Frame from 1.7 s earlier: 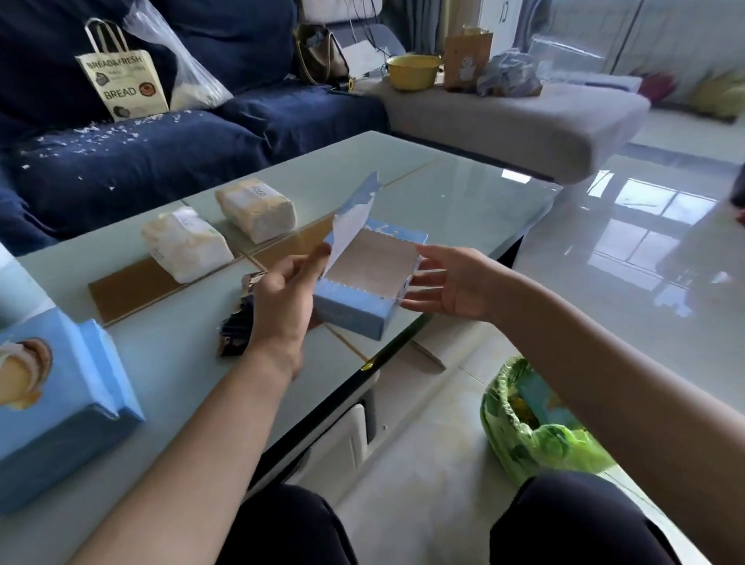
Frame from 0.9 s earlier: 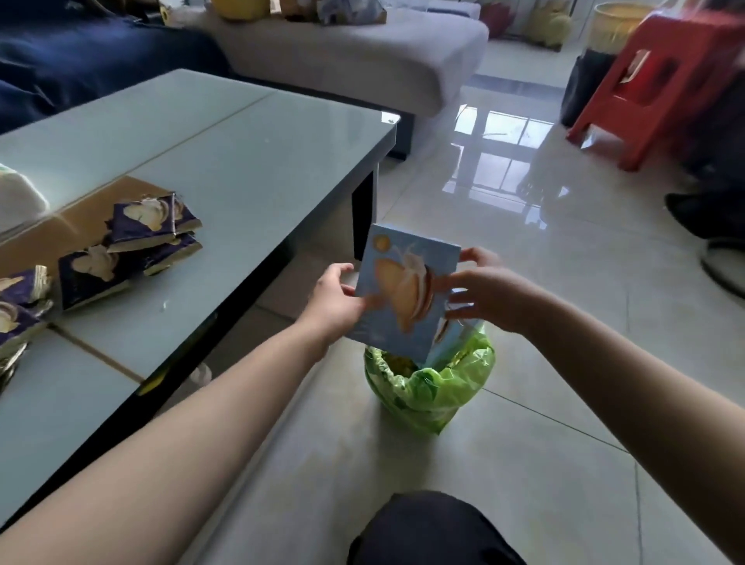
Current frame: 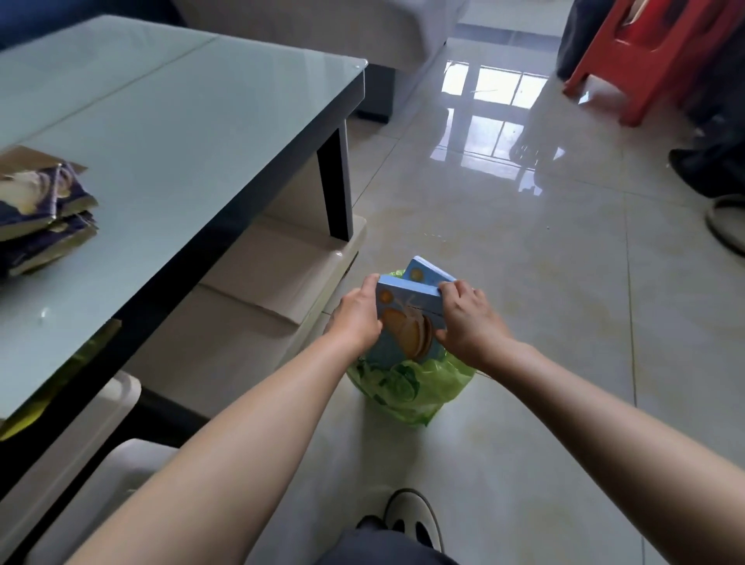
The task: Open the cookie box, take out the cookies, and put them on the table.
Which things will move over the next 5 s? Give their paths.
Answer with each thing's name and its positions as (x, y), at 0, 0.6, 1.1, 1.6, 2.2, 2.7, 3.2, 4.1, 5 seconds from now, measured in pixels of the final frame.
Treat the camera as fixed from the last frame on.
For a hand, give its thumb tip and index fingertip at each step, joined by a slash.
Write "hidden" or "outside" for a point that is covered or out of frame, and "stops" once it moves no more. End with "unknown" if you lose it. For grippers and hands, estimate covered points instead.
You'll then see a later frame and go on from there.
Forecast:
light blue Yuogee cookie box: (410, 323) (280, 415) stops
left hand: (377, 317)/(377, 271) (244, 298)/(249, 281) outside unknown
right hand: (434, 327)/(442, 288) (309, 290)/(309, 253) outside unknown

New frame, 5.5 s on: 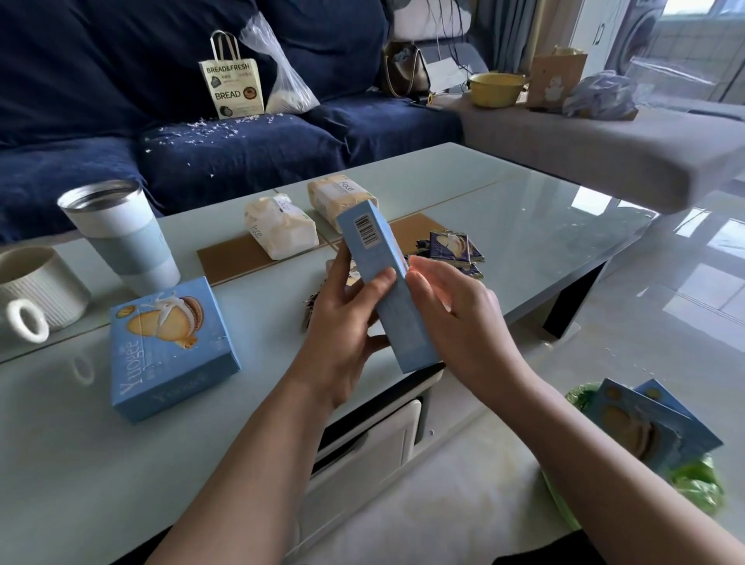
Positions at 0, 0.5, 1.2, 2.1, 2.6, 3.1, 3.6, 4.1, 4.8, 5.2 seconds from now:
light blue Yuogee cookie box: (390, 285) (396, 289) (398, 288) (392, 290) (386, 272) (382, 265) (381, 243) (392, 280) (384, 261) (386, 283)
left hand: (389, 273)/(375, 236) (386, 269)/(383, 234) (396, 271)/(374, 215) (384, 279)/(375, 264) (380, 283)/(373, 260) (344, 278)/(354, 265) (380, 265)/(374, 241) (388, 286)/(387, 237) (363, 277)/(361, 267) (369, 286)/(357, 280)
right hand: (410, 272)/(400, 264) (402, 286)/(396, 289) (408, 287)/(397, 310) (403, 297)/(388, 277) (409, 296)/(401, 271) (395, 311)/(382, 266) (407, 290)/(403, 245) (402, 287)/(389, 256) (438, 268)/(421, 242) (413, 280)/(404, 285)

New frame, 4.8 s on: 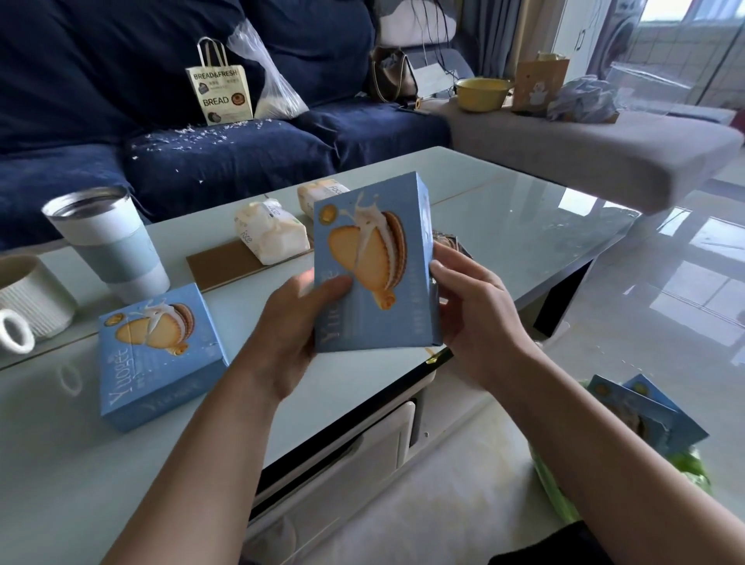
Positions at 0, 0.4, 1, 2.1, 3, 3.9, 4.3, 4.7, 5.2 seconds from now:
light blue Yuogee cookie box: (374, 263) (376, 285) (385, 282) (393, 254) (396, 259) (404, 264) (396, 261) (406, 282) (401, 282)
left hand: (354, 279)/(352, 270) (359, 289)/(348, 283) (364, 281)/(360, 275) (370, 289)/(363, 275) (362, 290)/(354, 277) (373, 280)/(364, 263) (365, 293)/(348, 266) (350, 271)/(365, 277) (354, 275)/(366, 283)
right hand: (428, 269)/(410, 244) (403, 282)/(394, 287) (409, 283)/(404, 292) (387, 304)/(411, 281) (381, 297)/(425, 271) (419, 275)/(426, 282) (408, 282)/(437, 282) (377, 307)/(373, 285) (385, 297)/(371, 286)

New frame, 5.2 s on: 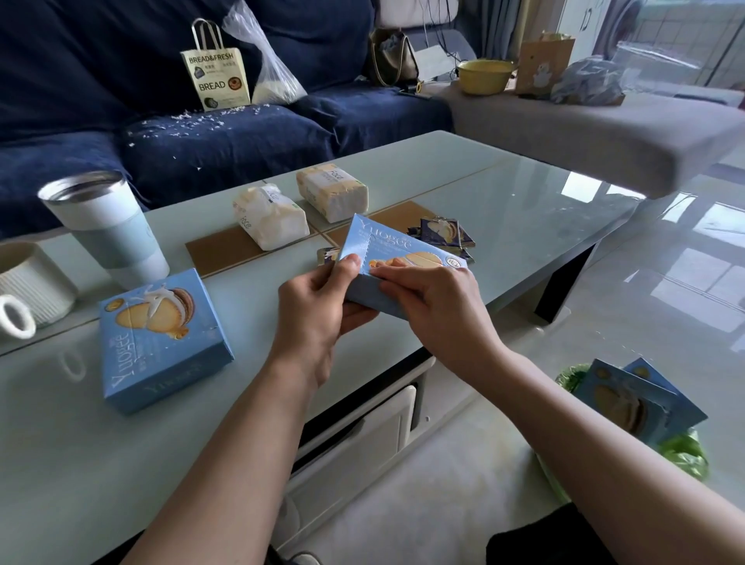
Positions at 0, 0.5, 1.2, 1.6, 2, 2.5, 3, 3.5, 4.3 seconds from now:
light blue Yuogee cookie box: (402, 264) (395, 267) (381, 260) (388, 268) (385, 277) (384, 276) (381, 271) (378, 266) (407, 275)
left hand: (354, 258)/(366, 266) (356, 260)/(362, 263) (360, 256)/(364, 259) (343, 245)/(351, 264) (345, 247)/(353, 271) (348, 252)/(353, 263) (369, 270)/(373, 247) (365, 265)/(370, 243) (384, 307)/(391, 263)
right hand: (386, 280)/(371, 269) (375, 283)/(373, 280) (372, 275)/(358, 266) (376, 292)/(371, 256) (393, 299)/(375, 269) (389, 298)/(376, 266) (380, 296)/(375, 237) (402, 294)/(387, 257) (387, 310)/(425, 227)

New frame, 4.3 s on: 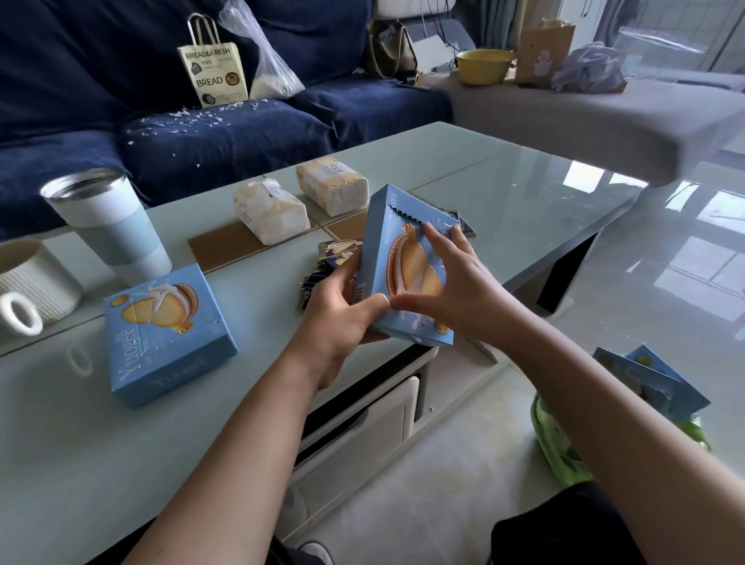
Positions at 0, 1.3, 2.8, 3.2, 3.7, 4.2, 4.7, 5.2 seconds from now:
light blue Yuogee cookie box: (407, 266) (392, 268) (414, 220) (415, 223) (427, 239) (430, 246) (418, 238) (416, 244)
left hand: (385, 297)/(391, 254) (375, 309)/(351, 270) (395, 289)/(389, 246) (400, 293)/(396, 249) (395, 300)/(389, 240) (389, 306)/(386, 246) stops
right hand: (388, 301)/(425, 218) (394, 302)/(432, 207) (385, 248)/(401, 267) (395, 256)/(403, 265) (418, 243)/(402, 264) (413, 249)/(406, 261) (405, 249)/(389, 266) (401, 270)/(383, 271)

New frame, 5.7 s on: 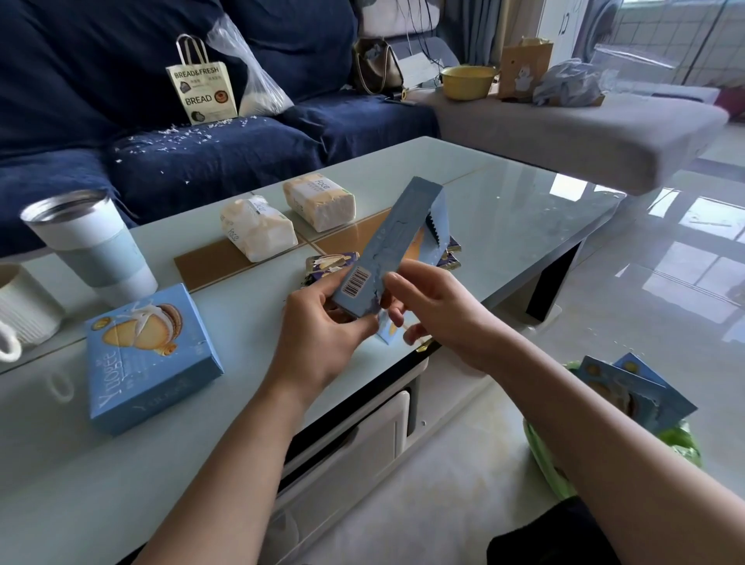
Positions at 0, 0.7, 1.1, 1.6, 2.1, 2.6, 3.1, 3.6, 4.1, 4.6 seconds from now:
light blue Yuogee cookie box: (396, 252) (400, 254) (365, 290) (370, 284) (374, 293) (378, 301) (381, 285) (367, 282) (358, 293) (359, 312)
left hand: (384, 314)/(374, 270) (386, 326)/(373, 275) (325, 239)/(365, 244) (325, 263)/(356, 272) (332, 279)/(356, 284) (337, 298)/(352, 302) (337, 288)/(353, 284) (322, 293)/(329, 278) (315, 333)/(316, 293) (307, 309)/(274, 244)
right hand: (385, 275)/(373, 295) (416, 249)/(401, 259) (371, 283)/(377, 284) (350, 306)/(344, 281) (366, 301)/(349, 281) (364, 309)/(345, 301) (369, 298)/(352, 274) (403, 304)/(357, 270) (395, 237)/(383, 228) (352, 241)/(336, 238)

